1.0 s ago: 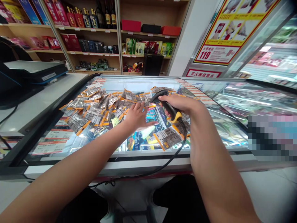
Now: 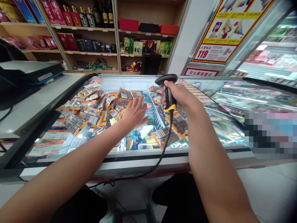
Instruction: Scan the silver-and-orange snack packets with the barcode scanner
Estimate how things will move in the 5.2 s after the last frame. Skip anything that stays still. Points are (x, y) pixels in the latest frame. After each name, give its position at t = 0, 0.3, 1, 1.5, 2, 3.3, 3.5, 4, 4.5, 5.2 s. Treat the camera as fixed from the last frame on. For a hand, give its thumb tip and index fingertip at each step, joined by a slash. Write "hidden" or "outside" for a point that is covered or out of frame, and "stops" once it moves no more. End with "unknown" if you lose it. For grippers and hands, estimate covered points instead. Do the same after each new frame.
black and yellow barcode scanner: (169, 92) (171, 90) (160, 101) (162, 99) (159, 102) (162, 104) (162, 104) (160, 100) (161, 102) (165, 103)
left hand: (152, 117)/(146, 107) (161, 136)/(165, 140) (158, 127)/(149, 107) (156, 125)/(146, 105) (152, 120)/(149, 103) (163, 133)/(156, 112) (163, 133)/(156, 111) (147, 115)/(135, 102) (158, 127)/(156, 109) (162, 133)/(154, 111)
right hand: (164, 81)/(162, 91) (168, 77)/(165, 88) (152, 93)/(154, 102) (156, 90)/(157, 100) (152, 94)/(156, 103) (153, 96)/(157, 108) (153, 95)/(157, 107) (153, 93)/(158, 102) (152, 94)/(155, 106) (155, 96)/(159, 105)

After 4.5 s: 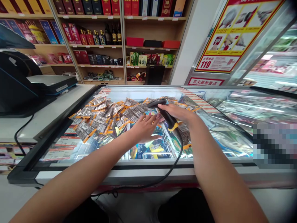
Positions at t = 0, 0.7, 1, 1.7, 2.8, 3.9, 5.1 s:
black and yellow barcode scanner: (165, 112) (169, 114) (176, 119) (176, 119) (176, 117) (162, 110) (168, 112)
silver-and-orange snack packet: (142, 110) (146, 111) (149, 115) (150, 115) (150, 115) hidden hidden
left hand: (162, 137)/(160, 118) (167, 143)/(158, 120) (166, 144)/(161, 121) (169, 144)/(161, 121) (169, 141)/(158, 120) (155, 125)/(146, 111) (164, 137)/(160, 121)
right hand: (156, 105)/(159, 116) (159, 107)/(163, 115) (162, 112)/(169, 120) (163, 112)/(171, 122) (164, 109)/(170, 118) (154, 103)/(159, 111) (161, 103)/(162, 112)

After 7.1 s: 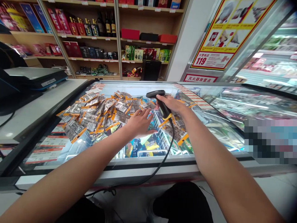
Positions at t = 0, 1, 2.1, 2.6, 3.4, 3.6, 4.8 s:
black and yellow barcode scanner: (161, 103) (165, 106) (164, 109) (171, 108) (170, 106) (177, 103) (168, 111)
left hand: (158, 131)/(153, 115) (160, 133)/(154, 116) (159, 135)/(157, 125) (157, 131)/(149, 113) (157, 127)/(144, 114) (152, 123)/(136, 120) unknown
right hand: (155, 96)/(156, 107) (158, 96)/(158, 107) (158, 99)/(159, 109) (162, 98)/(165, 108) (163, 96)/(165, 107) (169, 94)/(172, 103) (158, 101)/(161, 113)

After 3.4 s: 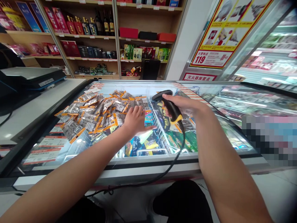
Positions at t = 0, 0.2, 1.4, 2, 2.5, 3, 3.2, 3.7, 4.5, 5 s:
black and yellow barcode scanner: (169, 105) (176, 102) (167, 110) (172, 102) (171, 103) (162, 103) (168, 105) (169, 112) (170, 112) (172, 111)
left hand: (156, 126)/(143, 113) (151, 122)/(135, 119) unknown
right hand: (162, 95)/(164, 106) (168, 92)/(171, 102) (157, 100)/(160, 112) (165, 93)/(168, 104) (164, 93)/(167, 103) (158, 92)/(156, 103) (161, 96)/(163, 106) (157, 103)/(162, 113) (157, 102)/(163, 113) (159, 101)/(163, 112)

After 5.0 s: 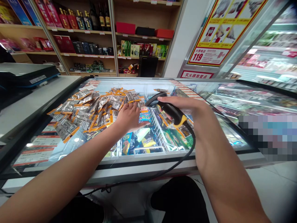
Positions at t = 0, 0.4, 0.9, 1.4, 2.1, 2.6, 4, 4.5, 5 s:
black and yellow barcode scanner: (168, 108) (170, 106) (175, 100) (171, 99) (166, 102) (166, 102) hidden (170, 98) (170, 102)
left hand: (150, 122)/(139, 109) (149, 122)/(139, 108) (153, 126)/(147, 111) (154, 128)/(149, 114) (163, 133)/(156, 114) (162, 132)/(155, 114) (167, 130)/(157, 110) (163, 126)/(150, 113) (153, 120)/(152, 110)
right hand: (156, 98)/(160, 109) (158, 95)/(161, 109) (168, 90)/(172, 99) (166, 90)/(167, 98) (160, 92)/(161, 101) (158, 92)/(160, 102) unknown

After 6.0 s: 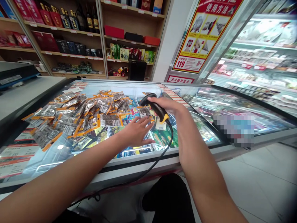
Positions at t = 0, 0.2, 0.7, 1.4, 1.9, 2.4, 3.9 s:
black and yellow barcode scanner: (155, 107) (156, 108) (156, 108) (158, 104) (151, 103) (151, 103) (160, 104)
silver-and-orange snack packet: hidden hidden hidden hidden (127, 105) (136, 106) hidden
left hand: (155, 142)/(154, 124) (156, 142)/(154, 123) (156, 142)/(154, 122) (155, 139)/(152, 120) (148, 127)/(136, 114) (149, 130)/(141, 114) (148, 126)/(143, 116)
right hand: (146, 98)/(150, 107) (146, 100)/(151, 110) (147, 100)/(151, 109) (151, 94)/(152, 105) (147, 95)/(148, 105) (145, 94)/(147, 104) (153, 96)/(154, 105)

